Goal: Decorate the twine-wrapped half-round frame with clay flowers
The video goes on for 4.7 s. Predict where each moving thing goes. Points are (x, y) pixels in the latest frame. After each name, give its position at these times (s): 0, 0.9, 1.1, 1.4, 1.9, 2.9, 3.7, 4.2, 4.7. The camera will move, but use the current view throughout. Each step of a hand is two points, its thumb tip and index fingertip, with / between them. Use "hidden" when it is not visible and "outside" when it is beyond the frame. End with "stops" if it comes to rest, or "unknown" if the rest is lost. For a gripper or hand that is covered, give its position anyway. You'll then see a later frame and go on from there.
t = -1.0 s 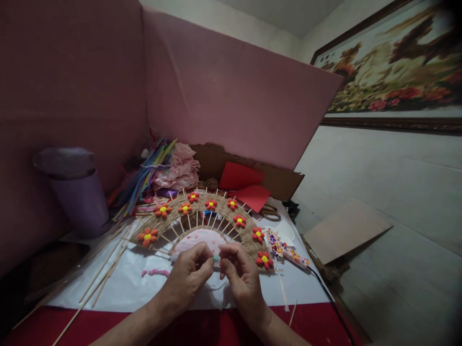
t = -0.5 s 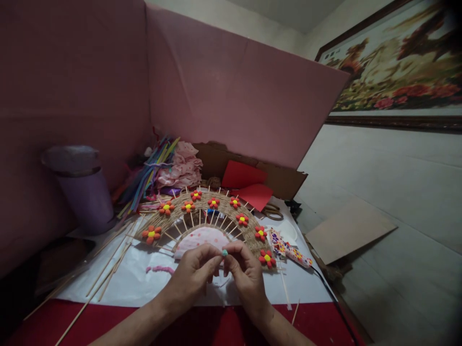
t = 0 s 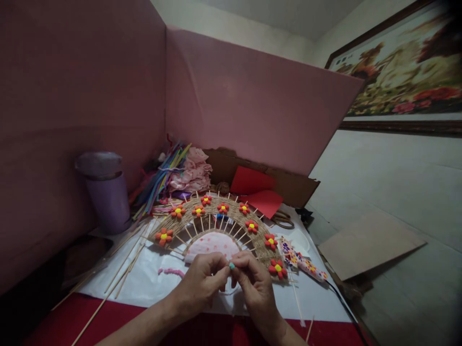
floral-patterned hot glue gun: (297, 259) (297, 259) (297, 259) (297, 259) (297, 255) (304, 248) (314, 248) (308, 252) (315, 245)
left hand: (232, 266)/(229, 282) (227, 268)/(221, 277) (227, 264)/(220, 274) (230, 264)/(222, 274) (230, 272)/(225, 281) (228, 271)/(223, 280) (228, 271)/(223, 280) (282, 268)/(284, 273) (288, 243)/(289, 246)
right hand: (234, 267)/(232, 271) (236, 269)/(231, 263) (238, 268)/(231, 269) (262, 244)/(256, 255) (302, 261)/(300, 251) (314, 259)/(311, 253) (316, 255)/(312, 255) (309, 260)/(314, 257) (315, 252)/(311, 251)

